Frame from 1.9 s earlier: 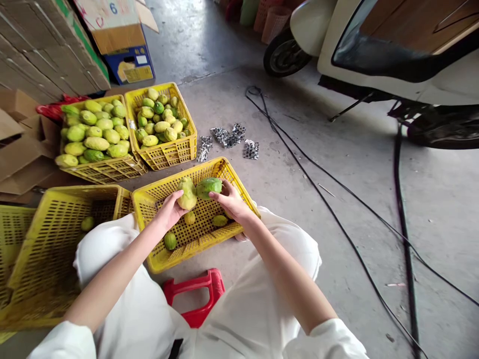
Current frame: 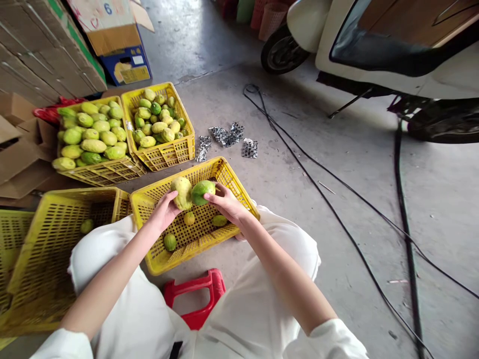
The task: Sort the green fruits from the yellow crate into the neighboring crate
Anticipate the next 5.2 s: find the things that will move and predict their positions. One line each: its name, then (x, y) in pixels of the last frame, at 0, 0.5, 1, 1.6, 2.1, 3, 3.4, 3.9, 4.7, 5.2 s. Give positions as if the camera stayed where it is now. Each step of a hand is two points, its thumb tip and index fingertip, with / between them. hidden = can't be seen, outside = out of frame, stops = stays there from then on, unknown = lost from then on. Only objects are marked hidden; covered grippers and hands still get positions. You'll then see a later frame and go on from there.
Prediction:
large yellow-green fruit: (182, 192) (181, 191) (184, 191) (185, 190) (183, 192) (185, 192) (186, 192) (188, 197) stops
green fruit: (203, 191) (202, 189) (208, 188) (211, 183) (207, 187) (205, 194) (207, 192) (208, 192) (207, 191) (211, 190)
left hand: (178, 191)/(178, 190) (176, 190)/(177, 184) (179, 193)/(178, 189) (177, 192)/(178, 185) (175, 192)/(175, 184) (185, 195)/(179, 191) (186, 196)/(180, 191) (192, 201)/(185, 193) (189, 199)/(185, 195) (191, 202)/(188, 197)
right hand: (201, 199)/(206, 185) (205, 190)/(207, 187) (208, 187)/(213, 183) (210, 182)/(217, 182) (208, 186)/(209, 181) (201, 202)/(204, 187) (208, 192)/(211, 188) (208, 194)/(207, 184) (207, 194)/(209, 188) (208, 194)/(213, 187)

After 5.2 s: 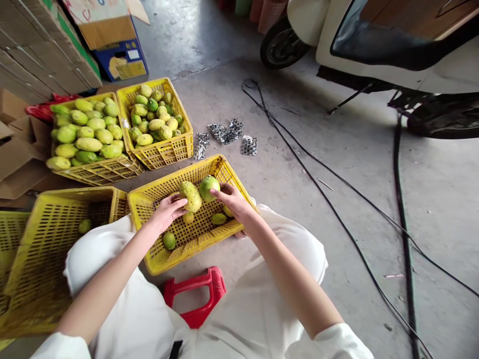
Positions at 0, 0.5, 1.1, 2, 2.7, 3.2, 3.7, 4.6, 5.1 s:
large yellow-green fruit: (190, 195) (190, 197) (191, 198) (188, 200) (185, 203) (183, 200) (181, 196) (174, 191) (173, 192)
green fruit: (210, 188) (209, 190) (210, 189) (213, 189) (213, 189) (214, 186) (215, 184) (219, 190) (217, 190)
right hand: (206, 193)/(212, 186) (206, 195)/(210, 185) (208, 190)/(213, 184) (206, 193)/(215, 181) (205, 193)/(212, 183) (211, 185)/(216, 181) (214, 181)/(217, 180) (208, 190)/(219, 182) unknown

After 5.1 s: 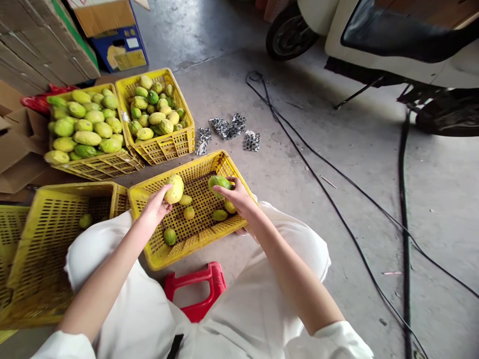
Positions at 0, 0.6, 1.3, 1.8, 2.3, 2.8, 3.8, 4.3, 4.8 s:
large yellow-green fruit: (174, 188) (177, 190) (177, 190) (168, 196) (166, 196) (18, 266) hidden hidden hidden
green fruit: (219, 186) (216, 186) (216, 184) (213, 197) (215, 191) (216, 186) stops
left hand: (174, 185)/(168, 189) (179, 187)/(170, 189) (182, 187)/(171, 184) (169, 186)/(164, 191) (163, 183)/(161, 190) outside/(0, 266) (69, 282)/(88, 215) (185, 229)/(181, 224) (180, 211)/(172, 208)

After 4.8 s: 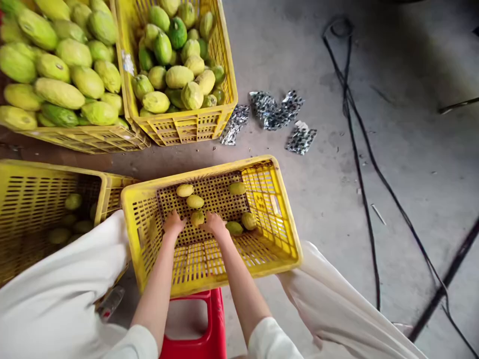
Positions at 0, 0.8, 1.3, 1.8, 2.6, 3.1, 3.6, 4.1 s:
smooth yellow oval fruit: (185, 189) (185, 191) (181, 206) (165, 236) (187, 236) (192, 238) stops
blemished yellow fruit: (198, 218) (199, 220) (212, 212) (276, 270) (256, 251) (276, 271) (283, 267) (280, 265)
left hand: (185, 212)/(176, 204) (186, 199)/(184, 186) (181, 205)/(179, 204) (144, 247)/(160, 230) (176, 238)/(184, 234) (185, 248)/(186, 243) (184, 250)/(178, 239) (185, 247)/(184, 240)
right hand: (197, 230)/(203, 219) (195, 223)/(203, 215) (208, 217)/(212, 207) (279, 319)/(283, 242) (262, 270)/(252, 233) (286, 310)/(280, 248) (282, 308)/(286, 241) (276, 305)/(274, 235)

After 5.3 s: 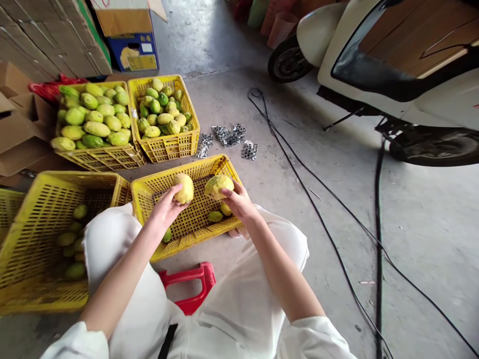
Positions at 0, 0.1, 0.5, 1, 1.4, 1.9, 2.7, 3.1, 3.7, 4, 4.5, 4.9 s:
smooth yellow oval fruit: (183, 188) (184, 189) (186, 189) (183, 188) (190, 192) (186, 190) (187, 189) (190, 189) stops
blemished yellow fruit: (219, 186) (220, 188) (220, 187) (220, 187) (223, 185) (221, 183) (226, 178) (227, 179) (222, 182) (222, 182) (224, 179) (233, 178)
left hand: (183, 185)/(180, 184) (184, 187)/(181, 185) (185, 186)/(182, 188) (186, 186)/(176, 190) (191, 190)/(184, 190) (181, 185)/(181, 186) (181, 186)/(184, 184) (185, 181)/(184, 186) (195, 190)/(193, 187) (197, 191)/(193, 187) (198, 192)/(190, 190) (195, 189)/(187, 190)
right hand: (219, 188)/(221, 179) (219, 188)/(221, 179) (221, 185)/(223, 180) (219, 186)/(221, 180) (223, 184)/(223, 179) (222, 185)/(223, 175) (231, 179)/(231, 176) (234, 174)/(230, 174) (228, 175)/(222, 177) (224, 180)/(224, 178) (227, 178)/(227, 177) (232, 177)/(232, 173)

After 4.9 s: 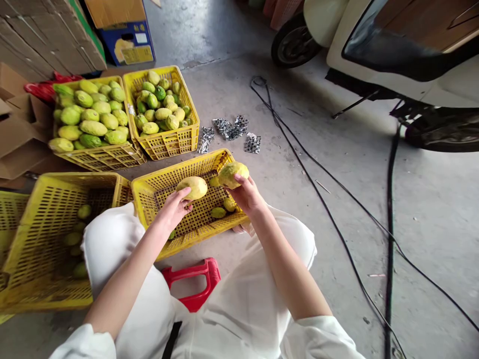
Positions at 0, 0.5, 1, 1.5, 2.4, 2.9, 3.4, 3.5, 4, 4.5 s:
blemished yellow fruit: (234, 175) (231, 170) (234, 171) (236, 172) (235, 169) (233, 171) (218, 185) (218, 185) (224, 179) (227, 174)
right hand: (233, 173)/(233, 169) (233, 173)/(235, 165) (236, 171)/(235, 167) (240, 169)/(236, 168) (242, 164)/(232, 166) (234, 170)/(233, 168) (216, 183)/(221, 182) (216, 183)/(221, 183) (221, 181)/(225, 173) (227, 174)/(231, 171)

